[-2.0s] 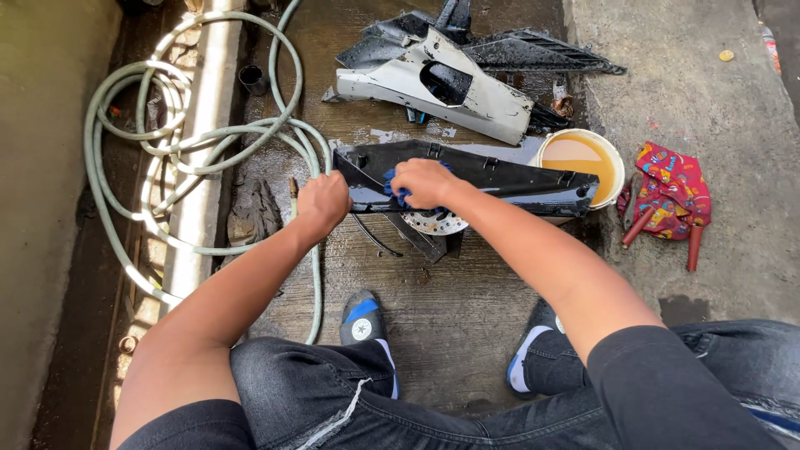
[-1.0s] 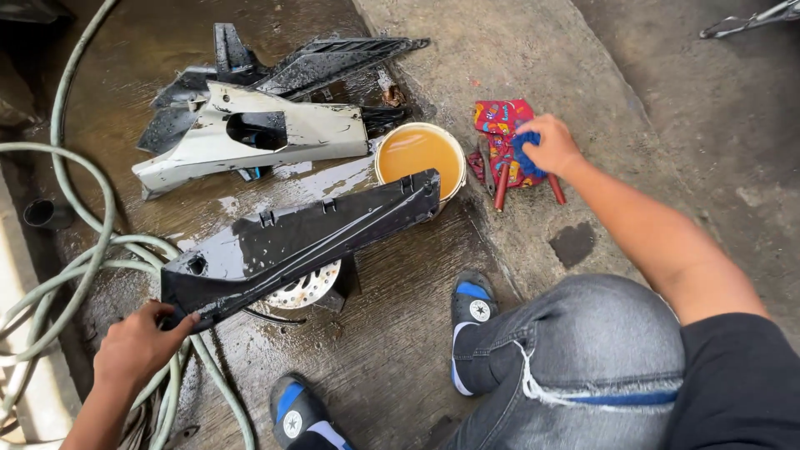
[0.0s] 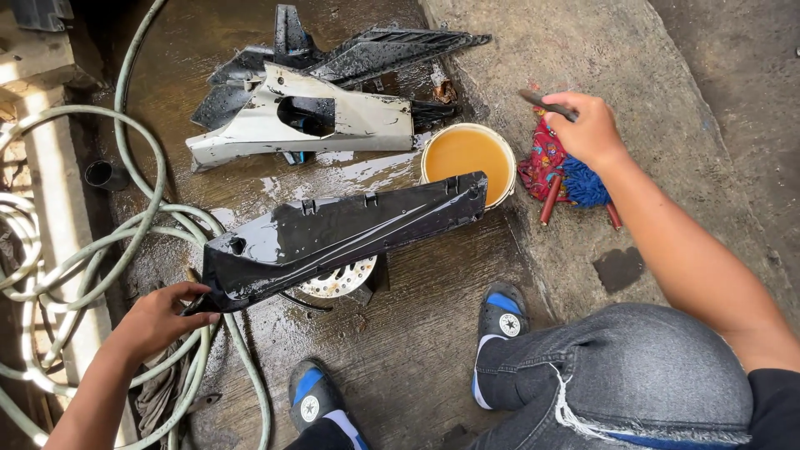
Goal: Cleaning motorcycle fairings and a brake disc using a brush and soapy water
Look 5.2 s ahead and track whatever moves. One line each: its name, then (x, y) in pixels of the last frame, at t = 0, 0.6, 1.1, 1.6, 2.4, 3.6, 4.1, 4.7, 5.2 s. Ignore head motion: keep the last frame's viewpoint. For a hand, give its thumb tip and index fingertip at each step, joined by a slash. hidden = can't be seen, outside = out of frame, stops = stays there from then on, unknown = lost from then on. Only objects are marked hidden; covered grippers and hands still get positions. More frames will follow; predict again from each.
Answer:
long red and black fairing panel: (341, 234) (332, 230) (301, 227) (293, 231) (287, 242) (312, 245) (331, 229) (311, 220) (309, 220)
small dark-handled brush: (549, 105) (488, 155) (487, 134) (474, 147) (468, 159) (459, 154) (462, 140) (354, 105) (281, 272)
left hand: (219, 319)/(206, 297) (204, 310)/(201, 288) (147, 242)/(155, 235) (217, 256)/(156, 249) (217, 276)/(183, 272) (244, 294)/(186, 246) (255, 298)/(206, 240) (243, 296)/(182, 244) (249, 297)/(192, 242)
right hand: (553, 119)/(547, 102) (488, 163)/(477, 161) (482, 139)/(476, 139) (468, 152)/(467, 153) (465, 160)/(464, 165) (461, 163)/(458, 163) (461, 149)/(461, 143) (364, 100)/(355, 91) (289, 264)/(282, 260)

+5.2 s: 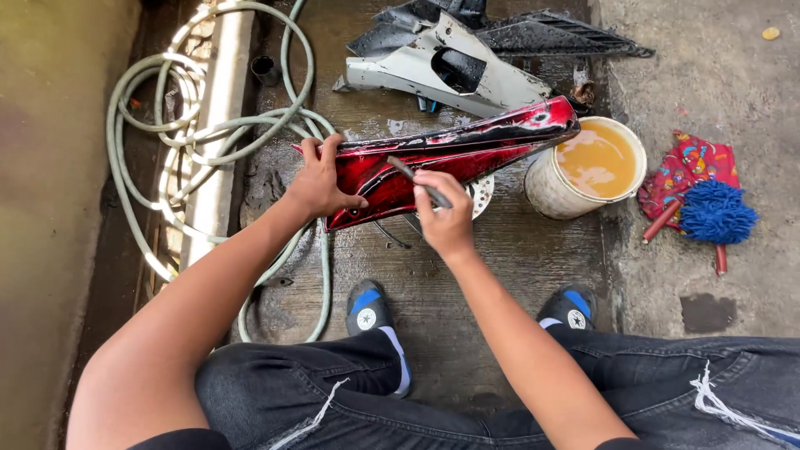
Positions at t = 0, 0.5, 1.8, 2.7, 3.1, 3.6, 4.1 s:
small dark-handled brush: (419, 181) (410, 185) (376, 227) (373, 239) (433, 214) (459, 200) (417, 197)
left hand: (365, 205)/(340, 140) (364, 203)/(339, 141) (366, 175)/(353, 126) (373, 193)/(349, 133) (372, 194)/(346, 136) (373, 194)/(350, 132) (367, 188)/(351, 122)
right hand: (418, 184)/(414, 178) (413, 192)/(406, 185) (376, 234)/(366, 234) (369, 246)/(364, 244) (430, 215)/(423, 219) (460, 202)/(453, 202) (416, 202)/(411, 197)

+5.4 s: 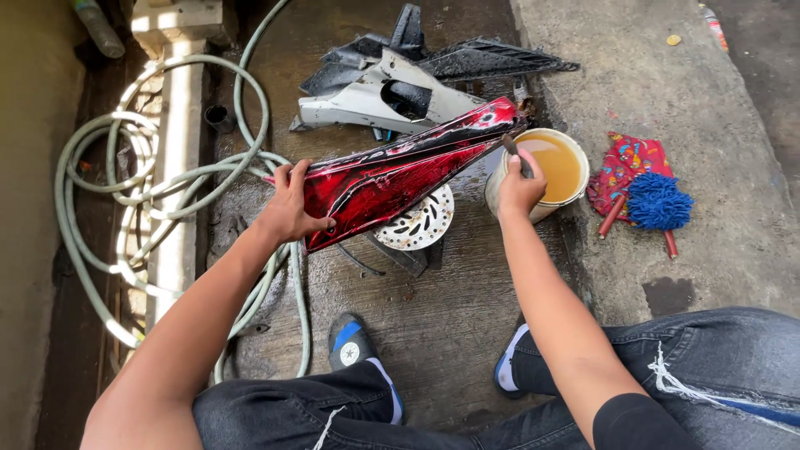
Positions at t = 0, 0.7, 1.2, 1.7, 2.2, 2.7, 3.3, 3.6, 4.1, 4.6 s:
long red and black fairing panel: (394, 176) (399, 171) (402, 166) (399, 169) (399, 172) (400, 171) (403, 162) (398, 163) stops
small dark-handled brush: (516, 156) (512, 164) (403, 215) (442, 161) (469, 146) (524, 124) (364, 192) (442, 152) (509, 142) (453, 135)
right hand: (513, 155)/(518, 148) (513, 162)/(513, 157) (398, 214)/(396, 216) (438, 164)/(433, 157) (462, 151)/(458, 143) (526, 121)/(524, 115) (360, 195)/(355, 194) (442, 142)/(441, 143) (513, 133)/(509, 129) (433, 128)/(437, 133)

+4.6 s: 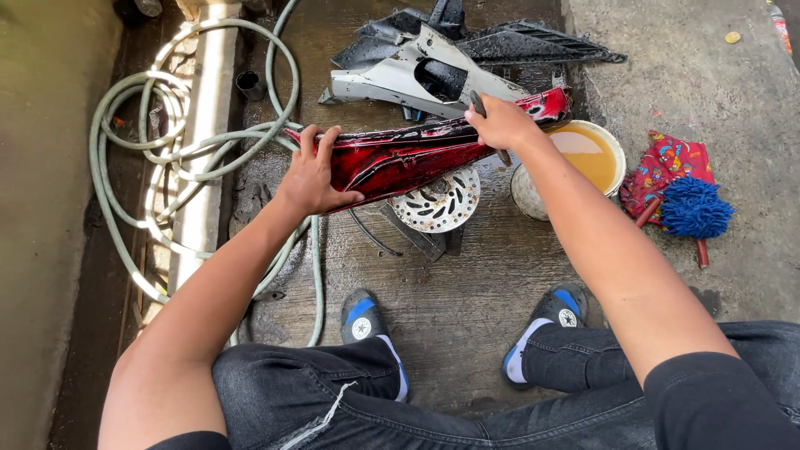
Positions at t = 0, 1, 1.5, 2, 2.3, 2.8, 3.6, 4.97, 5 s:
small dark-handled brush: (489, 126) (443, 168) (435, 174) (455, 179) (558, 164) (582, 163) (588, 176) (522, 176) (505, 174)
left hand: (359, 201)/(337, 128) (360, 191)/(390, 138) (360, 180)/(393, 137) (360, 188)/(393, 136) (360, 188)/(391, 136) stops
right hand: (469, 118)/(473, 123) (439, 162)/(440, 156) (428, 175)/(425, 174) (454, 182)/(446, 177) (550, 166)/(552, 158) (576, 163)/(582, 155) (596, 178)/(600, 172) (517, 176)/(514, 173) (506, 175)/(501, 173)

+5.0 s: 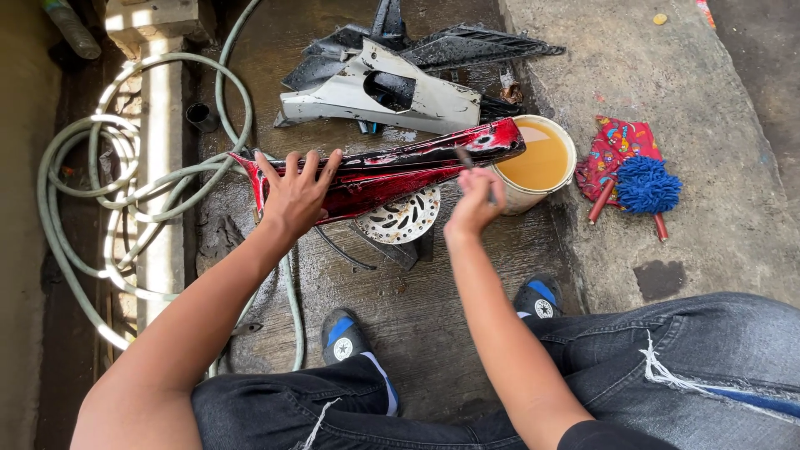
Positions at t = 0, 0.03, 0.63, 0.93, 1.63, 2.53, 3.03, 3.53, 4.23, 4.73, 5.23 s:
small dark-handled brush: (475, 174) (459, 174) (406, 184) (480, 160) (533, 152) (543, 165) (515, 179) (442, 194) (419, 190) (381, 214) (361, 239)
right hand: (471, 174)/(468, 171) (459, 174)/(455, 174) (400, 186)/(394, 187) (474, 160)/(475, 155) (534, 154)/(540, 147) (556, 165)/(557, 160) (521, 177)/(522, 175) (443, 191)/(442, 186) (415, 191)/(411, 192) (375, 227)/(376, 232) (355, 244)/(354, 247)

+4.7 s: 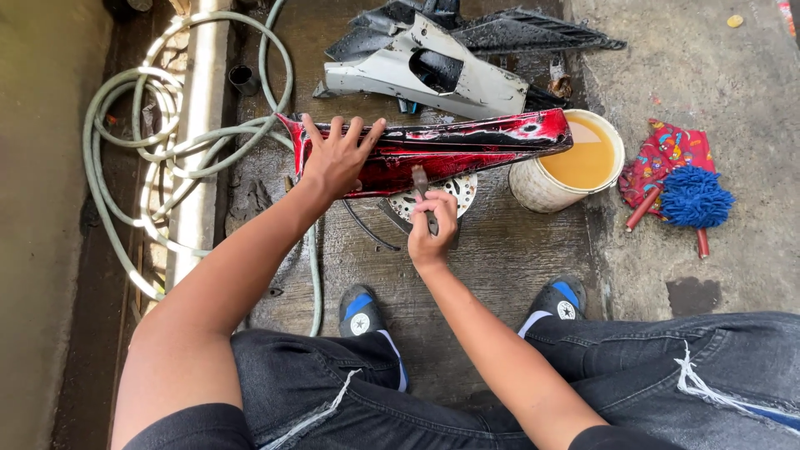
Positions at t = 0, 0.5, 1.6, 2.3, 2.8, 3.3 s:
small dark-handled brush: (424, 196) (399, 219) (514, 194) (502, 185) (547, 181) (471, 146)
left hand: (352, 185)/(379, 118) (350, 183)/(377, 115) (354, 184)/(383, 116) (352, 183)/(380, 116) (357, 183)/(383, 117) (383, 167)/(380, 120)
right hand: (416, 209)/(416, 214) (392, 223)/(390, 226) (518, 188)/(518, 187) (515, 183)/(512, 181) (557, 181)/(557, 180) (479, 150)/(476, 140)

